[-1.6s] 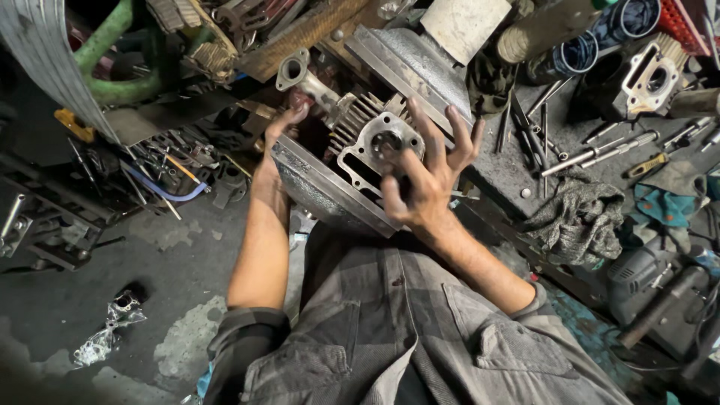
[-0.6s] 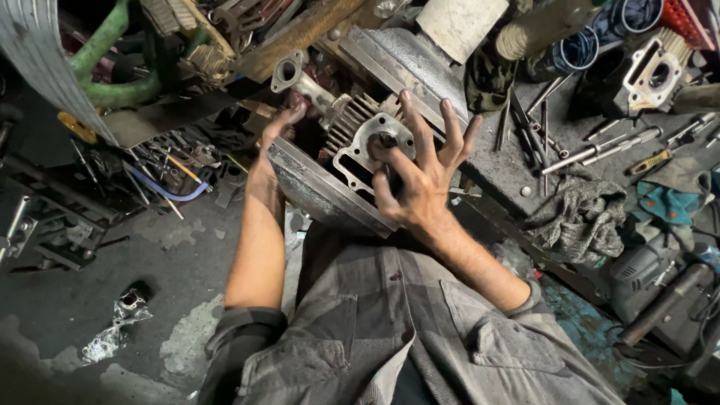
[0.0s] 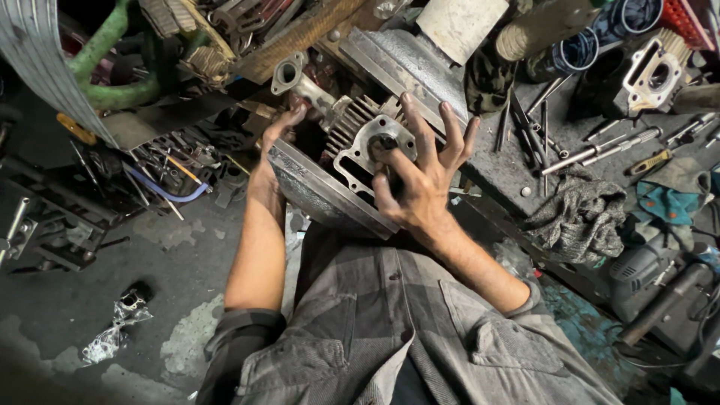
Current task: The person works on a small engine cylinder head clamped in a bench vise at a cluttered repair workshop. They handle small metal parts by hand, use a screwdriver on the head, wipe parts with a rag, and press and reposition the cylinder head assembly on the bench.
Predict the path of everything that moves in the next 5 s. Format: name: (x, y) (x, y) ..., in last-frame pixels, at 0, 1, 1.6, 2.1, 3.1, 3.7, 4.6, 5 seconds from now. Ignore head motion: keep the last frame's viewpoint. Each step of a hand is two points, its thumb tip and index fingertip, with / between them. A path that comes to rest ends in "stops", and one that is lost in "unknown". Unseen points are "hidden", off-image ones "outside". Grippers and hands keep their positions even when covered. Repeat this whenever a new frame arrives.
steel T-handle valve seat cutter: (571, 160) (571, 160) (571, 160) (571, 160) (571, 160) (571, 160) (571, 160) (613, 268)
small dark engine valve: (387, 143) (385, 178) (400, 196) (396, 203) hidden (496, 162) (454, 121) (437, 105)
right hand: (385, 174)/(390, 166) (383, 214)/(390, 208) (400, 232)/(404, 225) (395, 242)/(404, 234) outside/(578, 381) (477, 160)/(484, 155) (537, 192)/(545, 186) (530, 236)/(552, 225)

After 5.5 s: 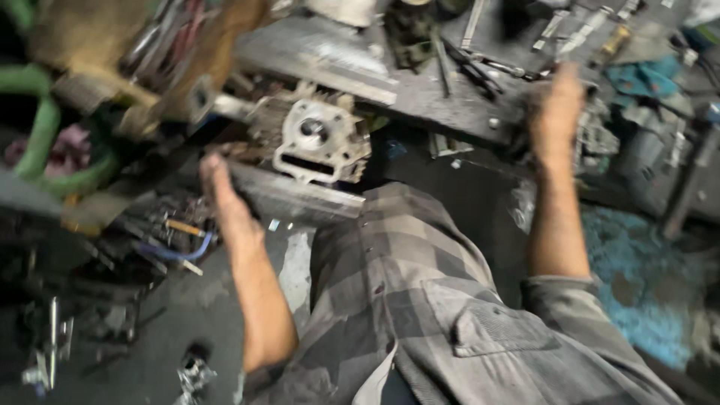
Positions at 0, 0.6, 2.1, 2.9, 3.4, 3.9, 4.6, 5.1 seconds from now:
steel T-handle valve seat cutter: (562, 73) hidden (341, 150) (290, 159) (386, 136) (401, 147) (401, 148) (390, 135)
left hand: (215, 163)/(226, 152) (218, 183)/(230, 174) (189, 169)/(203, 166) (180, 202)/(168, 198) (407, 240)/(398, 232) (385, 154)/(333, 102) (419, 241)/(406, 250) (388, 117)/(351, 79)
right hand: (557, 77)/(560, 70) (599, 182)/(595, 166) (345, 136)/(292, 166) (323, 103)/(327, 94) (436, 165)/(356, 155) (400, 150)/(385, 156) (425, 190)/(366, 155) (367, 173)/(372, 150)

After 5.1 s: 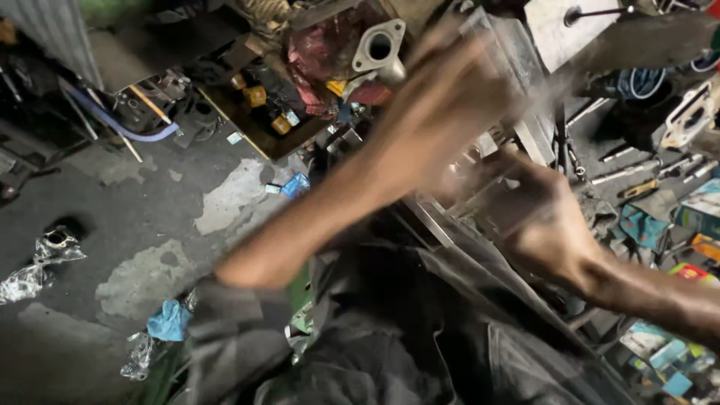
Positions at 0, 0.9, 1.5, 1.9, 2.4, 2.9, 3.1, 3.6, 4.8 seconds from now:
steel T-handle valve seat cutter: (501, 169) (559, 209) (491, 183) (512, 194) (506, 198) (491, 235) (515, 191) (518, 197) hidden
left hand: (531, 161)/(540, 104) (530, 232)/(574, 190) (450, 291)/(438, 247) (652, 127)/(656, 69) (479, 280)/(455, 273) (536, 224)/(529, 161) (655, 152)/(676, 77) (509, 264)/(480, 260) (503, 106)/(508, 94)
right hand: (475, 205)/(488, 182) (624, 215)/(599, 158) (490, 215)/(462, 186) (528, 196)/(513, 170) (524, 249)/(527, 198) (492, 210)/(488, 195) (527, 190)/(519, 186) (555, 238)/(555, 196) (706, 320)/(687, 312)

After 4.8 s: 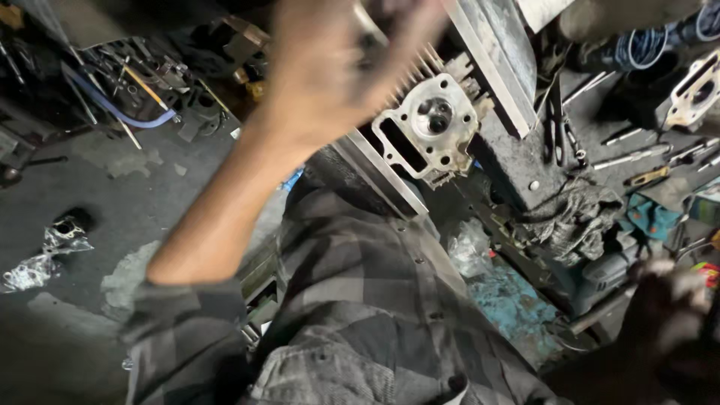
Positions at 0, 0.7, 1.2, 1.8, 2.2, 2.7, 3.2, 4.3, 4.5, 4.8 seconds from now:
steel T-handle valve seat cutter: hidden (550, 194) (525, 200) (546, 184) (623, 161) (627, 157) stops
gray knitted rag: (574, 217) (574, 217) (574, 217) (574, 217) (574, 217) (583, 214) (626, 300) (509, 200) (495, 238) (516, 226)
left hand: (432, 22)/(439, 8) (324, 87)/(319, 77) (297, 113)/(282, 77) (313, 102)/(306, 70) (319, 93)/(316, 52) (294, 84)/(298, 47) (479, 207)/(492, 165) (501, 280)/(490, 241) (485, 270)/(507, 257) (479, 213)/(498, 195)
right hand: (701, 296)/(679, 288) (553, 187)/(556, 184) (527, 213)/(564, 213) (549, 191)/(560, 189) (565, 168)/(599, 158) (556, 214)/(563, 221) (696, 329)/outside (525, 147)/(494, 103) (498, 225)/(474, 204) (555, 284)/(525, 251)

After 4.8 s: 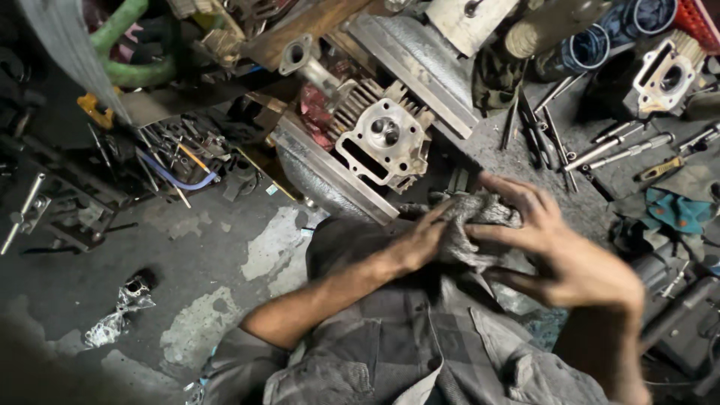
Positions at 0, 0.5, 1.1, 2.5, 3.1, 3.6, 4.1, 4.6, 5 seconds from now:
gray knitted rag: (478, 228) (661, 227) (631, 223) stops
small dark engine valve: (472, 6) (472, 6) outside (389, 127) (388, 130) (387, 131) (390, 130) (425, 90) (452, 60)
left hand: (456, 225)/(476, 207) (497, 283)/(521, 288) (400, 256)/(415, 248) (318, 92)/(323, 93) (333, 94)/(338, 96) (336, 93)/(341, 102) (339, 93)/(346, 96) (331, 93)/(339, 82) (299, 93)/(311, 98)
right hand: (528, 282)/(486, 250) (658, 252)/(699, 203) outside (410, 168)/(412, 153) (379, 165)/(392, 141) (388, 167)/(391, 139) (388, 168)/(392, 137) (389, 138)/(379, 119) (639, 55)/(643, 37)

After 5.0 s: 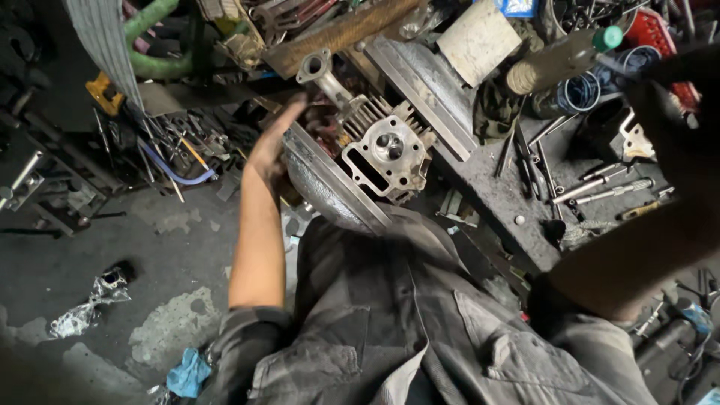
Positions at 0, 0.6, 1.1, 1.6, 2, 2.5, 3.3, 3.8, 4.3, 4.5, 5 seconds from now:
steel T-handle valve seat cutter: (579, 190) (579, 190) (588, 186) (584, 192) (594, 202) (458, 292) (551, 373) outside outside outside (538, 403)
gray knitted rag: (587, 234) (587, 234) (587, 234) (587, 234) (587, 234) (587, 234) (574, 314) (520, 307) outside (702, 308) (688, 292)
small dark engine valve: (449, 87) (488, 51) (481, 48) (473, 45) (467, 42) stops
left hand: (303, 100)/(314, 106) (252, 167)/(257, 162) (321, 240)/(314, 234) (368, 251)/(371, 240) (381, 268)/(390, 255) (459, 266)/(477, 231) (503, 327)/(531, 320) (579, 374)/(568, 353) (470, 343)/(468, 352) (456, 342)/(456, 351) (473, 339)/(469, 337)
right hand: (616, 99)/(619, 84) (495, 62)/(518, 35) (541, 193)/(564, 188) (560, 190)/(583, 202) (571, 192)/(578, 208) (549, 282)/(555, 269) (586, 378)/(587, 320) (525, 338)/(539, 314) outside outside (500, 358)/(500, 352)

